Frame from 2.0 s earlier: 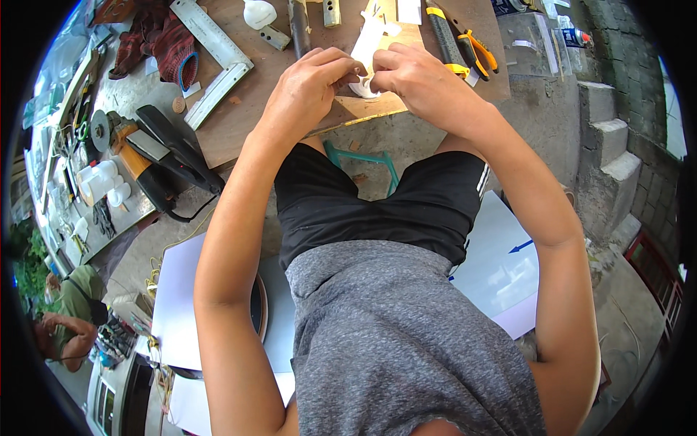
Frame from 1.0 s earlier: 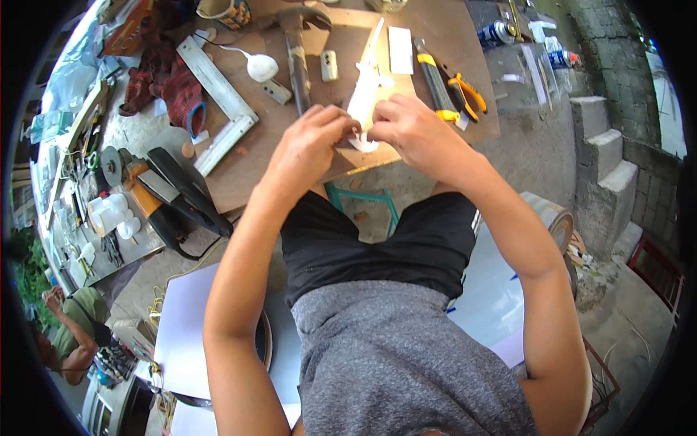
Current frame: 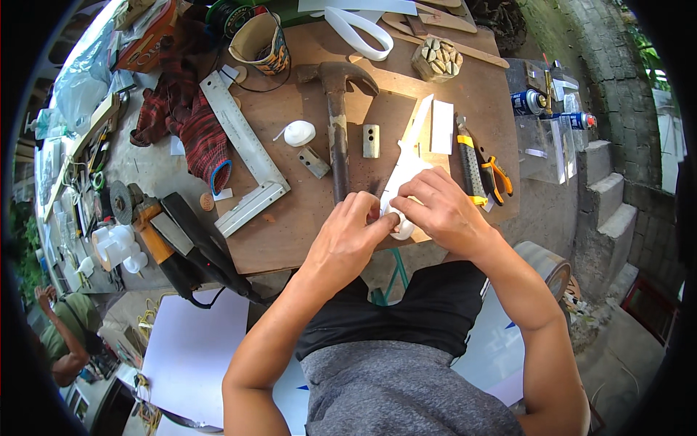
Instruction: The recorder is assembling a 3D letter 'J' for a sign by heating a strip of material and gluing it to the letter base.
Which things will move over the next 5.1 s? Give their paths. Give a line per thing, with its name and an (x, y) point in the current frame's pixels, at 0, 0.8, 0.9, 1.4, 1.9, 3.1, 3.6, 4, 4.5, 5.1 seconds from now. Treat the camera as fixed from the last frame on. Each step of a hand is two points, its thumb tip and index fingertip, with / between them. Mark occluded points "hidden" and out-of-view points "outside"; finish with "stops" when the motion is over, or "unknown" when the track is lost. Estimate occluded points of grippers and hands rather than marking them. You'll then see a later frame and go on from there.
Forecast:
yellow pencil: hidden hidden hidden (300, 207) (309, 179) stops
left hand: (380, 233)/(394, 218) (378, 233)/(394, 220) (379, 232)/(391, 222) (299, 206)/(286, 196) (376, 218)/(363, 208) (381, 198)/(368, 187) (385, 192)/(375, 183) (383, 192)/(370, 181) (381, 187)/(367, 176) (383, 187)/(367, 176)
right hand: (410, 218)/(401, 203) (443, 210)/(444, 204) (440, 210)/(441, 202) (419, 215)/(412, 200) (399, 216)/(403, 202) (410, 223)/(404, 216) (396, 221)/(398, 211) (447, 197)/(442, 187) (407, 232)/(405, 219) (409, 227)/(407, 215)

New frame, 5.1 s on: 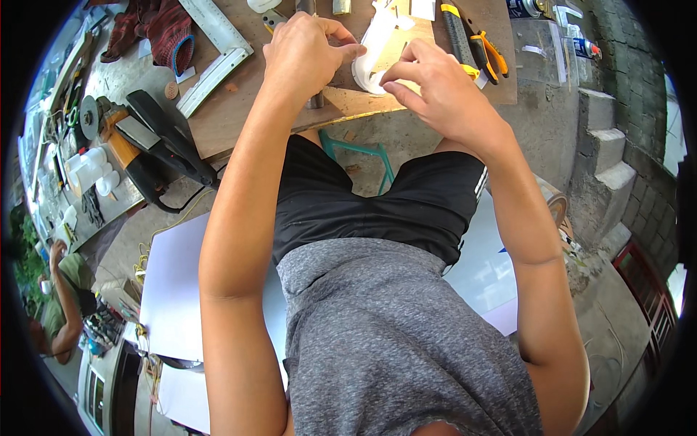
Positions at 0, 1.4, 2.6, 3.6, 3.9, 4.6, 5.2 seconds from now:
small white glue bottle with thin nozzle: (262, 3) (262, 3) (262, 3) (269, 0) outside (478, 54) (456, 52)
white 3D letter J with curled side strip: (377, 39) (374, 43) (378, 42) (377, 61) (375, 41) stops
left hand: (360, 53)/(342, 45) (350, 59)/(338, 49) (360, 55)/(342, 45) (351, 59)/(344, 53) (352, 60)/(345, 53) (350, 64)/(338, 56) (347, 67)/(337, 59)
right hand: (390, 90)/(388, 81) (383, 90)/(395, 78) (389, 80)/(403, 71) (276, 8)/outside outside (493, 65)/(476, 41) (461, 75)/(448, 44)

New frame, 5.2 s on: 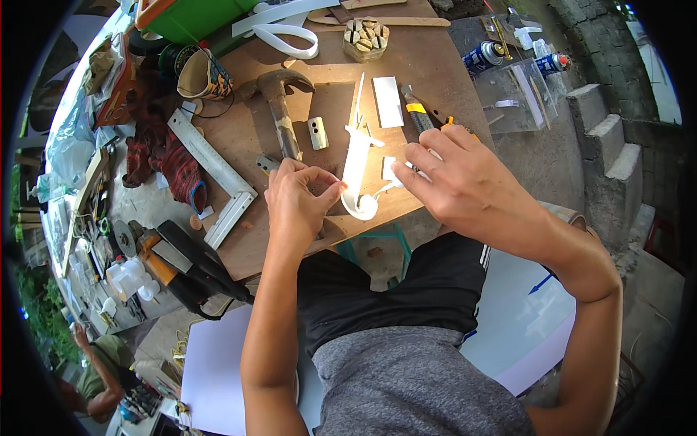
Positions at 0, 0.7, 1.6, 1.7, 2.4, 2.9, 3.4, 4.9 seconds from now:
small white glue bottle with thin nozzle: (419, 169) (417, 167) (419, 145) (418, 145) (410, 152) stops
left hand: (338, 189)/(329, 182) (338, 189)/(328, 181) (348, 176)/(336, 172) (348, 176)/(336, 172) (340, 177)/(329, 172) (340, 179)/(331, 171) (340, 180)/(331, 175) (327, 179)/(319, 172)
right hand: (430, 187)/(412, 162) (429, 189)/(408, 163) (420, 149)/(420, 128) (416, 151)/(416, 130) (376, 199)/(391, 187) (374, 195)/(386, 186) (372, 191)/(382, 181) (385, 200)/(383, 190)

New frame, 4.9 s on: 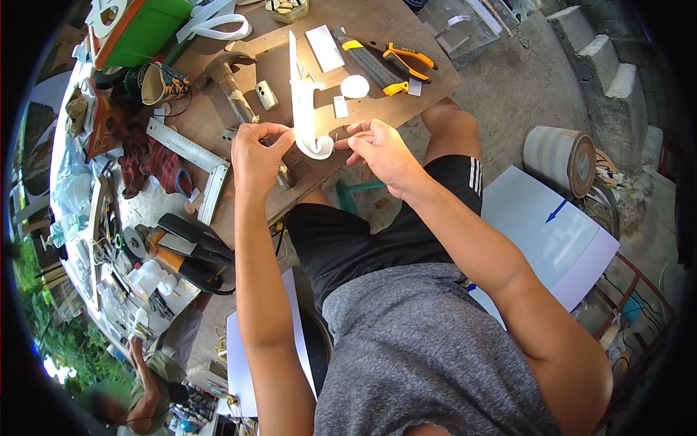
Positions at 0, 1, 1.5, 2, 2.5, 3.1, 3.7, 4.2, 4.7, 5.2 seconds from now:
small white glue bottle with thin nozzle: (355, 87) (355, 87) (355, 87) (355, 87) (355, 87) (361, 70) (319, 59) hidden hidden hidden
white 3D letter J with curled side strip: (304, 111) (305, 111) (316, 110) (318, 107) (317, 111) (308, 112) (308, 112) (309, 116) stops
left hand: (290, 135)/(284, 132) (291, 135)/(284, 130) (303, 127)/(294, 123) (304, 118)/(294, 118) (301, 122)/(294, 119) (296, 126)/(287, 124) stops
right hand: (350, 140)/(349, 132) (334, 146)/(349, 128) (340, 140)/(352, 120) (340, 126)/(350, 116) (388, 90)/(400, 68) (367, 81)/(358, 61) (336, 54)/(326, 51) (317, 76)/(301, 71) (320, 80)/(303, 75) (325, 84)/(303, 82)

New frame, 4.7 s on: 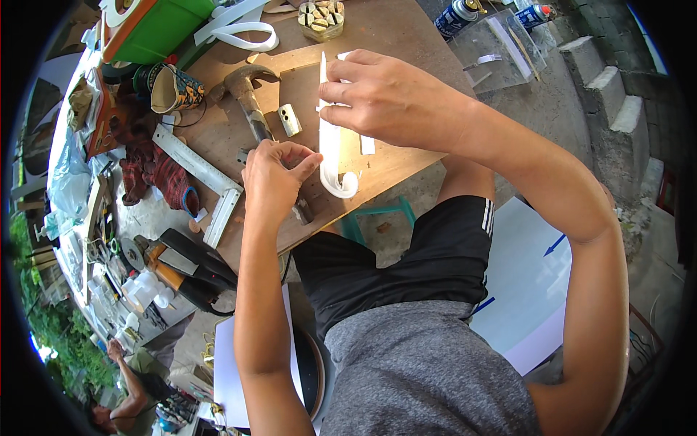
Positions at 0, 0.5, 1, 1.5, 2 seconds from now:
small white glue bottle with thin nozzle: hidden hidden hidden (405, 75) (413, 111)
left hand: (319, 159)/(307, 155) (319, 159)/(307, 155) (318, 161)/(306, 156) (324, 156)/(312, 153) (329, 150)/(316, 148)
right hand: (353, 113)/(334, 105) (358, 119)/(334, 114) (356, 124)/(332, 119) (429, 72)/(408, 60) (412, 114)/(418, 91)

